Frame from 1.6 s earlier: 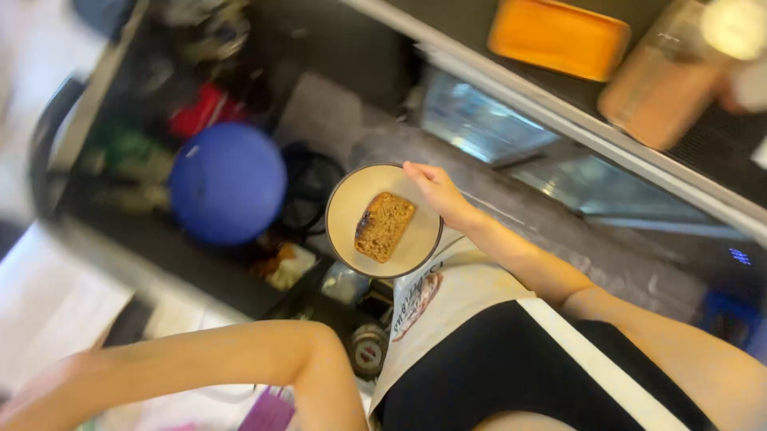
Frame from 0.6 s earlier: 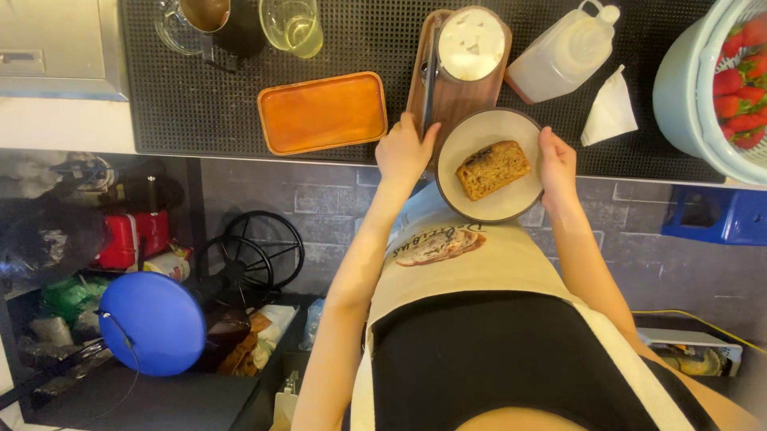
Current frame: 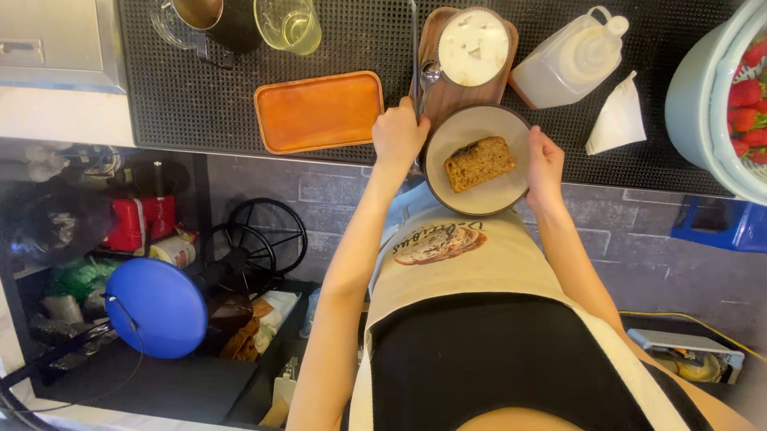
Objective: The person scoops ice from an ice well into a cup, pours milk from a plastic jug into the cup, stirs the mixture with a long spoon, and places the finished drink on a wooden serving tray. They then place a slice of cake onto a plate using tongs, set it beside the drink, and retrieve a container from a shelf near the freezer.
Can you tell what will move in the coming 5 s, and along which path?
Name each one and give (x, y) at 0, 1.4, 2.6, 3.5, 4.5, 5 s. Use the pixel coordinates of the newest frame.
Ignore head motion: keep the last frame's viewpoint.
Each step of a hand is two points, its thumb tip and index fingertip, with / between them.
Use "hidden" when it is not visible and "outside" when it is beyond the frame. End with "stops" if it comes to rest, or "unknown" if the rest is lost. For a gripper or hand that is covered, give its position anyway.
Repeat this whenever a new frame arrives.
round plate with cake slice: (478, 160) (481, 165) (467, 159) (476, 159) (490, 158) (455, 148)
long metal spoon: (423, 102) (419, 113) (419, 100) (421, 95) (427, 97) (383, 110)
wrapped dark straw: (416, 78) (409, 120) (416, 113) (422, 100) (420, 86) (379, 102)
left hand: (424, 116)/(407, 114) (407, 166)/(396, 146) (414, 71)/(410, 73) (424, 103)/(407, 98) (432, 106)/(418, 107) (389, 114)/(372, 120)
right hand: (536, 130)/(521, 143) (540, 140)/(528, 138) (522, 132)/(511, 129) (536, 145)/(525, 142) (550, 133)/(536, 130) (509, 119)/(497, 118)

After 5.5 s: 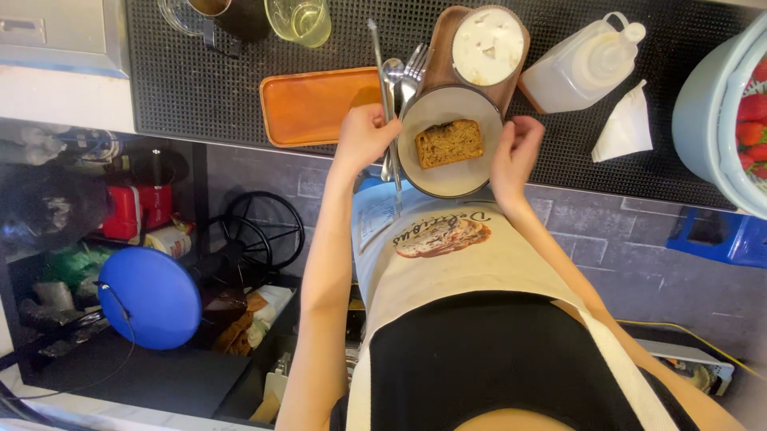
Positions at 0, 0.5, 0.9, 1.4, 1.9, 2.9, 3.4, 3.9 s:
metal fork: (405, 102) (409, 124) (400, 123) (429, 137) (453, 147) (478, 124) stops
long metal spoon: (389, 114) (396, 140) (386, 143) (414, 153) (407, 159) (397, 141) (358, 54) hidden
wrapped dark straw: (387, 114) (390, 131) (380, 129) (404, 129) (390, 133) (375, 113) (365, 23) (412, 42)
left hand: (398, 125)/(395, 131) (405, 147)/(405, 147) (395, 148)/(395, 148) (423, 159)/(421, 155) (414, 157)/(415, 152) (401, 137)/(404, 133) (355, 70)/(340, 60) (413, 67)/(398, 69)
right hand: (509, 128)/(516, 124) (502, 136)/(515, 124) (497, 111)/(505, 103) (431, 182)/(426, 169) (462, 176)/(460, 169) (433, 170)/(433, 154) (419, 169)/(427, 148) (407, 153)/(409, 134)

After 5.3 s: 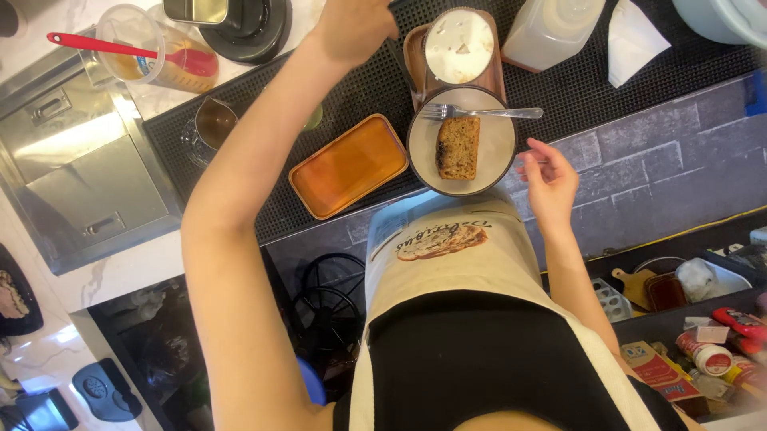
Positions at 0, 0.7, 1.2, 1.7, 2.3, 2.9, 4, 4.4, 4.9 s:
wrapped dark straw: (404, 66) (408, 69) (409, 55) (425, 74) hidden hidden hidden hidden hidden
left hand: (379, 35)/(390, 35) (410, 60)/(414, 56) (404, 70)/(414, 63) (404, 168)/(402, 162) (529, 373)/(568, 375) outside (503, 306)/(511, 298) (496, 304)/(511, 300) (447, 333)/(461, 331)
right hand: (527, 157)/(529, 141) (510, 158)/(516, 149) (513, 149)/(519, 140) (536, 169)/(536, 164) outside outside (475, 363)/(475, 360) (401, 413)/(409, 410) (429, 403)/(428, 395)

